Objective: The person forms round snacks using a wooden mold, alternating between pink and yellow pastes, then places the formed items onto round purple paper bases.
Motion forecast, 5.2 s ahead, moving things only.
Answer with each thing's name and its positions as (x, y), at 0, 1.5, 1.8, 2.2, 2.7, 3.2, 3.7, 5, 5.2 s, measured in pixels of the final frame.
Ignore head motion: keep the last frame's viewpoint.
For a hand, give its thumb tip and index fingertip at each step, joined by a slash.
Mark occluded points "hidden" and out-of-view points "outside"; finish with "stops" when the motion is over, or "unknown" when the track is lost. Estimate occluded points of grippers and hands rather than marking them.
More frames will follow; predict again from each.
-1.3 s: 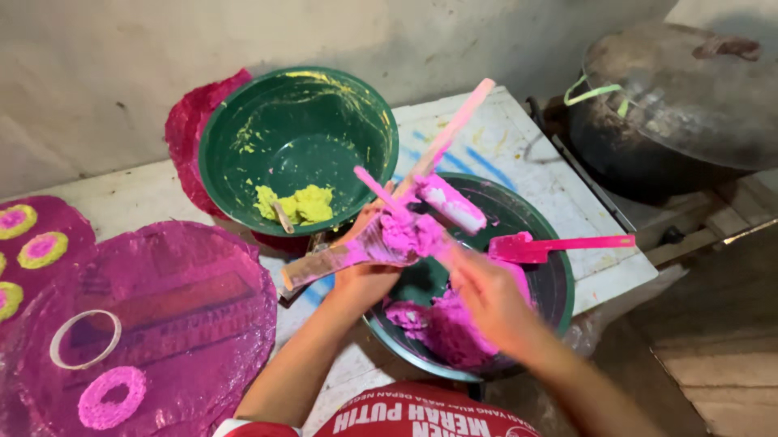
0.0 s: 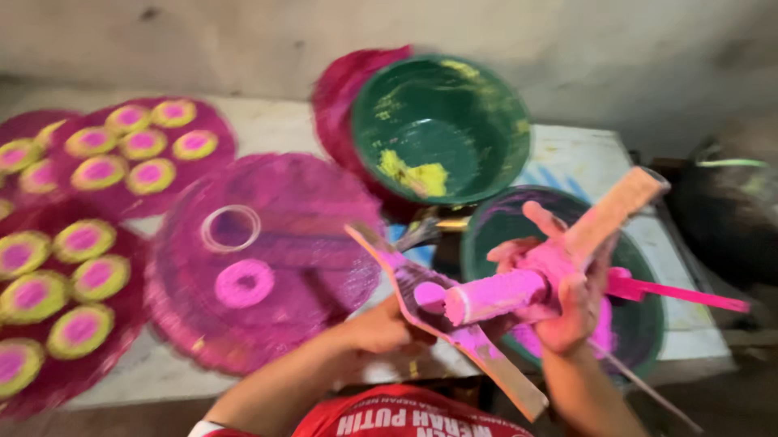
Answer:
wooden press half with brass barrel: (435, 310) (355, 258) (351, 255) (220, 303) (231, 273) (243, 274) (224, 281) (319, 226) (262, 262)
wooden press half with plunger: (559, 261) (390, 271) (389, 265) (269, 280) (261, 247) (272, 252) (248, 260) (351, 212) (295, 240)
thin white ring mold: (230, 228) (228, 283) (246, 293) (254, 298) (254, 298) (254, 298) (254, 298) (176, 234) (80, 208)
left hand: (438, 344)/(455, 311) (214, 318)/(205, 285) (243, 327)/(247, 319) (124, 225)/(209, 204) (138, 214)/(156, 209) (168, 220)/(182, 217) (139, 221)/(157, 226) (236, 273)/(204, 212) (141, 196)/(209, 182)
right hand: (581, 291)/(558, 215) (343, 354)/(350, 306) (332, 348)/(349, 300) (323, 316)/(303, 341) (309, 255)/(314, 304) (305, 263)/(321, 296) (286, 275)/(306, 312) (370, 238)/(346, 271) (322, 246)/(317, 289)

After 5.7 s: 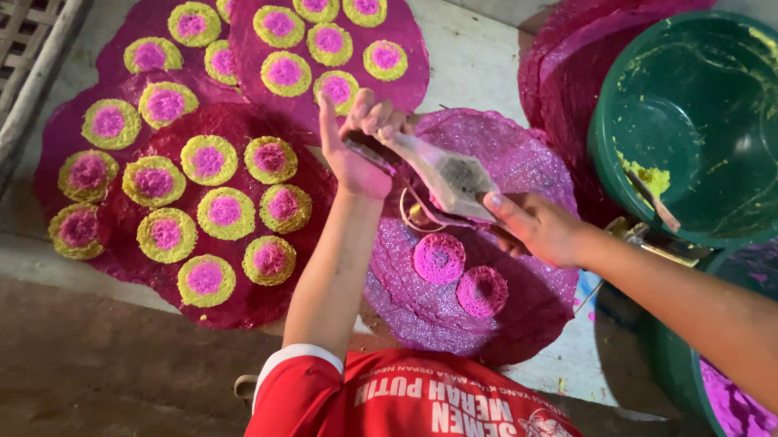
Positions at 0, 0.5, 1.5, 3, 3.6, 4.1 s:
wooden press half with brass barrel: (432, 200) (436, 176) (450, 158) (461, 377) (471, 366) (575, 335)
wooden press half with plunger: (456, 180) (466, 164) (483, 153) (518, 406) (539, 367) outside
left hand: (319, 99)/(356, 124) (342, 73)/(372, 107) (394, 115)/(438, 140) (481, 381)/(520, 347) (465, 354)/(469, 332) (561, 351)/(571, 353)
right hand: (494, 200)/(491, 236) (494, 185)/(496, 207) (513, 176)/(511, 196) (562, 392)/(553, 343) (606, 344)/(602, 320) outside

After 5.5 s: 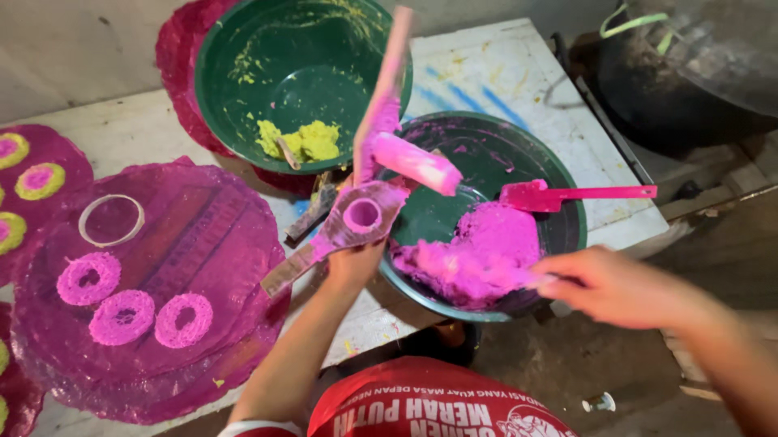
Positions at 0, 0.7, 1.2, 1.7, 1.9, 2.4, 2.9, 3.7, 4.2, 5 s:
wooden press half with brass barrel: (361, 216) (358, 246) (346, 242) (327, 209) (350, 213) (360, 191) (357, 239) (95, 426) (76, 284) (166, 222)
wooden press half with plunger: (379, 134) (415, 197) (401, 190) (361, 133) (410, 109) (381, 108) (397, 169) (87, 412) (112, 241) (208, 215)
thin wooden stick: (535, 279) (586, 261) (595, 256) (545, 235) (436, 224) (446, 245) (575, 315) hidden hidden hidden
round purple sheet: (148, 285) (148, 285) (148, 285) (148, 285) (148, 285) (148, 285) (148, 285) (148, 285) (105, 304) (191, 274)
left hand: (392, 218)/(380, 197) (402, 253)/(405, 239) (391, 245)/(395, 225) (374, 207)/(364, 185) (385, 194)/(368, 167) (388, 183)/(327, 126) (373, 272)/(385, 245) (181, 432)/(183, 377) (116, 266)/(101, 243) (120, 347)/(113, 334)
right hand: (547, 292)/(533, 284) (552, 282)/(523, 253) (545, 271)/(517, 236) (518, 244)/(506, 217) (452, 247)/(442, 217) (453, 254)/(447, 227) (468, 263)/(498, 176) outside/(57, 387) (106, 366)/(119, 331) (194, 296)/(206, 274)

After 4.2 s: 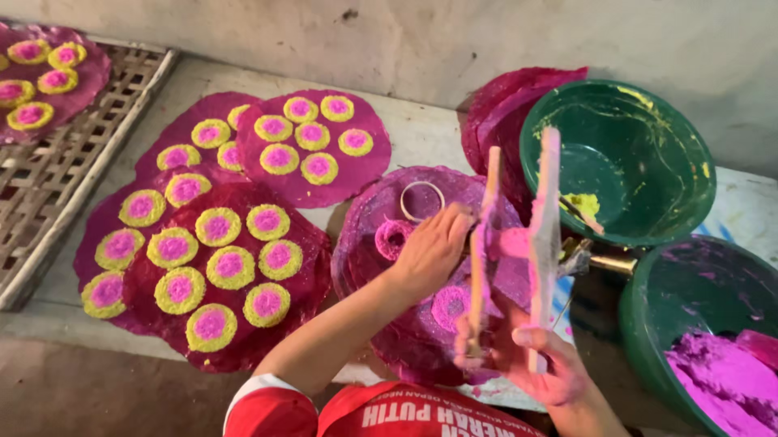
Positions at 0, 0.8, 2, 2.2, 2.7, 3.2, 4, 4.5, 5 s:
wooden press half with brass barrel: (481, 255) (525, 233) (431, 266) (421, 252) (416, 249) (397, 241) (415, 219) (502, 217) (510, 234)
wooden press half with plunger: (543, 243) (581, 250) (479, 241) (455, 220) (438, 228) (423, 225) (449, 210) (549, 210) (557, 238)
thin white ring mold: (422, 202) (422, 202) (422, 202) (422, 202) (422, 202) (422, 202) (422, 202) (402, 257) (448, 206)
round purple sheet: (438, 267) (452, 265) stops
left hand: (459, 243)/(466, 222) (372, 291)/(364, 277) (370, 206)/(390, 188) (350, 191)/(362, 169) (344, 191)/(355, 188) (319, 170)/(342, 176) (366, 193)/(406, 216) (402, 291)/(401, 218) (483, 245)/(499, 203)
right hand: (520, 339)/(471, 301) (570, 314)/(513, 284) (520, 263)/(489, 308) (498, 236)/(476, 267) (473, 242)/(487, 292) (452, 247)/(457, 281) (483, 234)/(472, 255) (576, 263)/(496, 264) (583, 313)/(506, 282)

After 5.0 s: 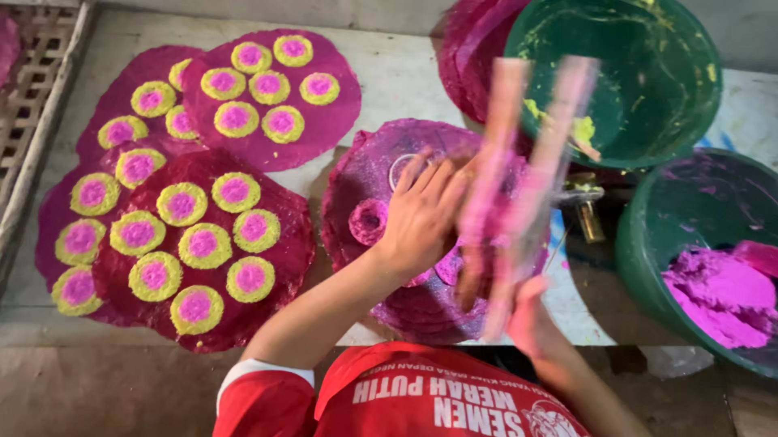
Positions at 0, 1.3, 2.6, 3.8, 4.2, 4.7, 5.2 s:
wooden press half with brass barrel: (484, 200) (329, 346) (414, 194) (503, 246) (507, 291) (579, 306) (637, 329)
wooden press half with plunger: (535, 200) (350, 320) (388, 162) (535, 250) (529, 291) (595, 307) (636, 325)
left hand: (457, 211)/(470, 165) (364, 345)/(366, 320) (428, 200)/(426, 216) (446, 333)/(476, 249) (487, 354)/(521, 329) (549, 357)/(588, 299) (648, 395)/(672, 371)
right hand: (563, 285)/(483, 251) (370, 242)/(359, 227) (499, 327)/(489, 305) (555, 277)/(472, 298) (540, 300)/(480, 343) (601, 327)/(534, 327) (635, 352)/(563, 346)

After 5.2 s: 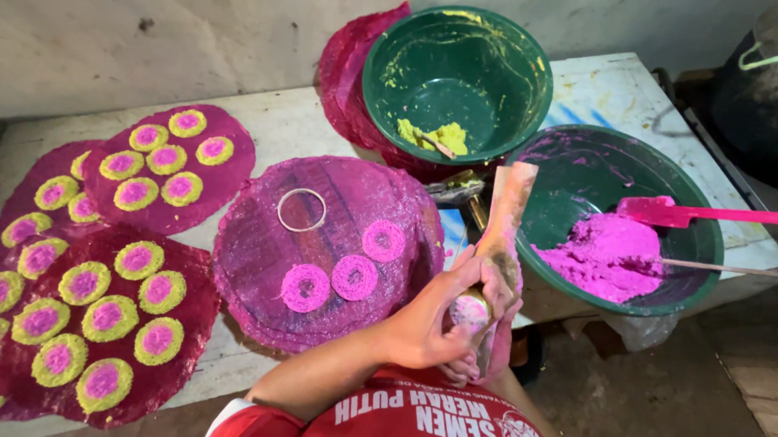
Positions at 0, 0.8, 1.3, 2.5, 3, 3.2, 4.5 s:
wooden press half with brass barrel: (492, 279) (572, 235) (430, 191) (299, 223) (290, 236) (305, 221) (494, 286)
wooden press half with plunger: (512, 279) (596, 263) (470, 187) (317, 207) (305, 221) (322, 205) (509, 293)
thin white ring mold: (301, 209) (330, 209) (309, 249) (287, 246) stops
round purple sheet: (328, 255) (328, 255) (328, 255) (328, 255) (328, 255) (328, 255) (341, 245)
left hand: (485, 329)/(493, 300) (321, 208)/(305, 209) (297, 248)/(281, 244) (202, 189)/(226, 199) (181, 194)/(214, 208) (206, 183)/(233, 195) (258, 295)/(251, 285)
right hand: (522, 305)/(454, 317) (560, 309)/(536, 248) (456, 259)/(440, 253) (343, 213)/(365, 230) (336, 224)/(352, 248) (356, 210)/(381, 232) (496, 319)/(519, 322)

